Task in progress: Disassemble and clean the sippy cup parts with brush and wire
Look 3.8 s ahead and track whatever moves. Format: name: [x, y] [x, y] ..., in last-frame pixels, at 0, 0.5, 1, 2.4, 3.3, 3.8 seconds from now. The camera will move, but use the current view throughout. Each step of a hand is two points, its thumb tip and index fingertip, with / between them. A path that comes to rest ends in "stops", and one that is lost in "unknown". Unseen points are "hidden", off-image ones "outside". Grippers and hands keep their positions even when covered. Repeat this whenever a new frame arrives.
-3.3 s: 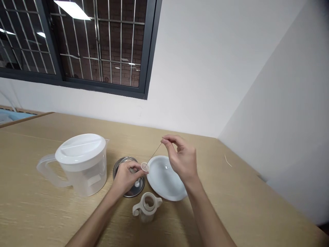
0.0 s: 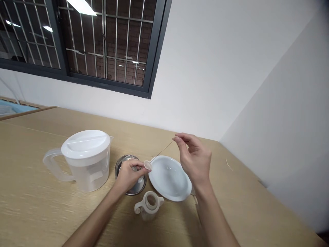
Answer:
thin wire cleaning brush: [163, 150] [153, 155] [148, 157] [156, 156] [158, 154] [164, 152]
right hand: [177, 138]/[175, 136] [158, 147]/[153, 147] [153, 151]/[148, 153] [161, 146]/[157, 147] [165, 145]/[160, 146] [176, 141]/[173, 141]

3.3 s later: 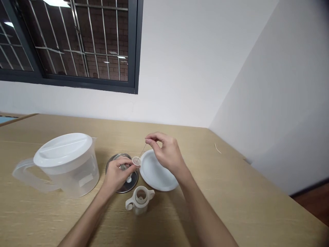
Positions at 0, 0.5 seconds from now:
right hand: [149, 139]/[145, 141] [159, 133]/[156, 134]

